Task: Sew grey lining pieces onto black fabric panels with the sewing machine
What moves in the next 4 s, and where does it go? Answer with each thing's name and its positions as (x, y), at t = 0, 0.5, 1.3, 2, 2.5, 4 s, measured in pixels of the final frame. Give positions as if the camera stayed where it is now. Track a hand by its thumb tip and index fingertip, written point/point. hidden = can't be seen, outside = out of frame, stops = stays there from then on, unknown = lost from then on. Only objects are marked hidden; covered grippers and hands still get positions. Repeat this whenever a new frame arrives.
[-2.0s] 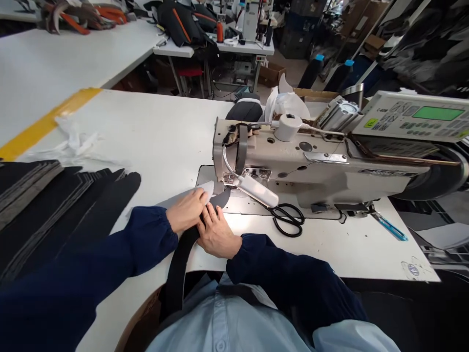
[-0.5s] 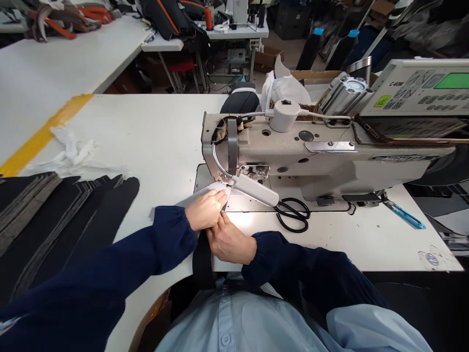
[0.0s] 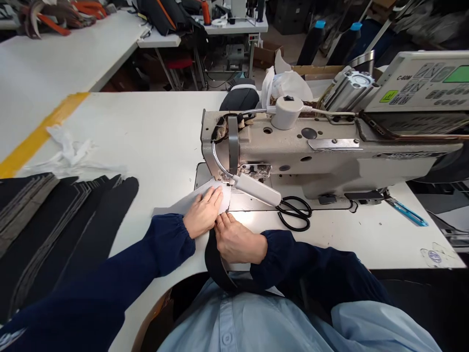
long black fabric strip: (213, 258) (216, 244) (226, 213) (227, 222) (225, 212) (217, 187)
wide grey-backed black panel: (192, 201) (196, 193) (208, 188) (207, 183) (205, 173) hidden
left hand: (212, 210)/(223, 195) (212, 198)/(221, 190) (209, 213)/(217, 207) (212, 218)/(224, 215) (220, 206)/(223, 211) unknown
right hand: (217, 241)/(213, 222) (225, 236)/(218, 215) (221, 243)/(215, 232) (220, 250)/(213, 241) (219, 229)/(214, 222) (217, 207)/(213, 196)

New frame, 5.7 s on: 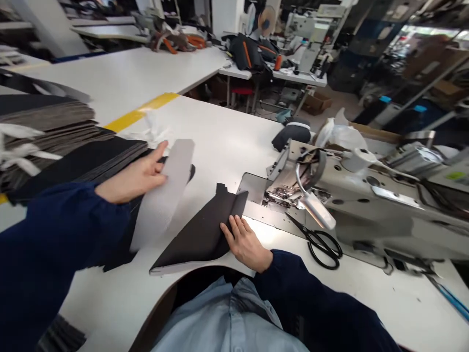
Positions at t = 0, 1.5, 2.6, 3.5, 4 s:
wide grey-backed black panel: (204, 235) (226, 229) (238, 200) (245, 185) (246, 175)
curved grey lining piece: (165, 196) (237, 240) (254, 217) (259, 200) (259, 177)
left hand: (165, 175)/(169, 147) (255, 211)/(262, 207) (244, 224)/(256, 224) (242, 217)/(261, 213) (257, 206)/(258, 207)
right hand: (232, 237)/(222, 224) (248, 244)/(244, 241) (247, 248)/(243, 249) (254, 224)/(250, 226) (254, 223)/(250, 221)

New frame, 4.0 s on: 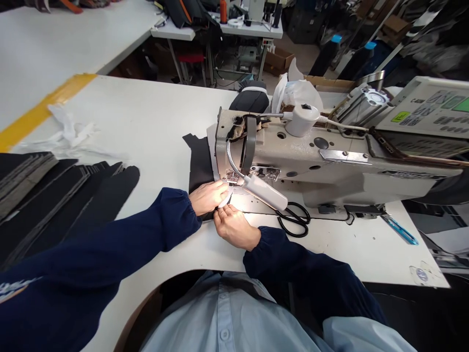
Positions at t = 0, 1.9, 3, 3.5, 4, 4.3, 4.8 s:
curved grey lining piece: (215, 164) (201, 144) hidden hidden hidden hidden hidden
long black fabric strip: hidden hidden (96, 246) (171, 281) (175, 259) (178, 255) (180, 254)
wide grey-backed black panel: hidden hidden hidden outside (125, 200) (174, 207) (170, 206)
left hand: (221, 197)/(223, 198) (222, 160)/(226, 157) unknown
right hand: (219, 217)/(216, 215) (217, 212)/(216, 199) (112, 252)/(106, 239) (191, 272)/(186, 265) (190, 246)/(180, 228) (194, 236)/(195, 220) (193, 238)/(194, 215)

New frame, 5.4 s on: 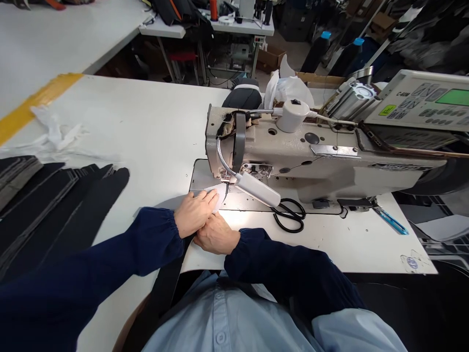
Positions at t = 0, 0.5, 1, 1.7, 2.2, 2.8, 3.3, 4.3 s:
long black fabric strip: (174, 264) (175, 267) (176, 262) (192, 257) (204, 258) (209, 242) (218, 211) (221, 224)
wide grey-backed black panel: (183, 203) (184, 202) (186, 199) (186, 197) (188, 197) (188, 189) (200, 186) (205, 182)
left hand: (207, 207)/(218, 198) (209, 206)/(220, 198) (207, 205)/(215, 200) (193, 212)/(215, 202) (208, 207)/(218, 195) (203, 195)/(215, 190) (194, 210)/(209, 200) (208, 216)/(223, 217)
right hand: (193, 236)/(195, 228) (195, 234)/(199, 230) (192, 235)/(192, 222) (201, 237)/(196, 222) (209, 242)/(206, 222) (216, 242)/(215, 218) (217, 242)/(212, 222) (209, 253)/(207, 242)

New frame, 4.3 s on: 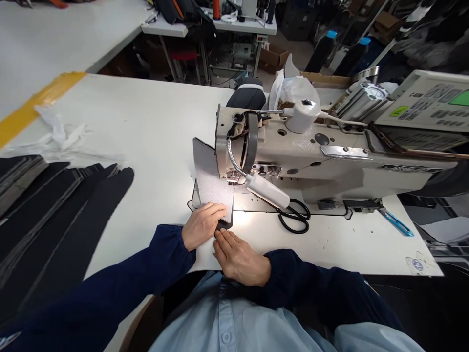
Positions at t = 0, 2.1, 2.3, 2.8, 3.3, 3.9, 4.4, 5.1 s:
long black fabric strip: (226, 224) (222, 182) (222, 182) (216, 180) (197, 216) (203, 244) (204, 209) hidden
wide grey-backed black panel: (210, 182) (211, 145) (214, 143) (197, 151) (186, 240) (185, 258) (187, 243) (187, 199)
curved grey lining piece: hidden hidden hidden hidden hidden (50, 230) (108, 280) (189, 250)
left hand: (214, 216)/(228, 217) (212, 171)/(221, 165) (209, 163)/(222, 156) (202, 163)/(209, 164) (188, 223)/(190, 222) (49, 215)/(33, 216) (148, 214)/(152, 174) (207, 207)/(214, 198)
right hand: (214, 253)/(212, 242) (218, 207)/(214, 196) (218, 206)/(214, 195) (217, 205)/(213, 194) (202, 227)/(195, 226) (211, 235)/(200, 235) (202, 237)/(194, 233) (208, 238)/(206, 234)

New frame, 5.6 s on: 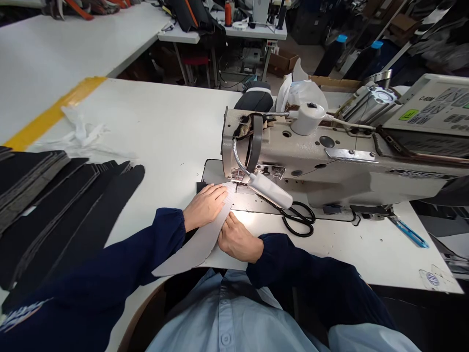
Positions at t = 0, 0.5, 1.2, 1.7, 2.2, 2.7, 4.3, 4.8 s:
wide grey-backed black panel: (199, 192) (202, 192) (204, 202) (202, 196) (206, 179) (207, 174) (198, 157) (195, 166)
curved grey lining piece: (201, 242) (205, 240) (210, 241) (222, 217) (225, 201) (226, 189) (210, 143) (201, 152)
left hand: (221, 202)/(228, 195) (224, 202)/(230, 196) (203, 237)/(219, 228) (214, 219)/(225, 217) (221, 199)/(229, 196) (219, 205)/(230, 200) (230, 197)/(232, 197) (228, 185)/(226, 188)
right hand: (220, 230)/(219, 229) (222, 232)/(219, 227) (216, 257)/(214, 254) (217, 249)/(213, 251) (224, 227)/(224, 230) (226, 216)/(225, 221) (221, 210)/(218, 205) (220, 205)/(221, 193)

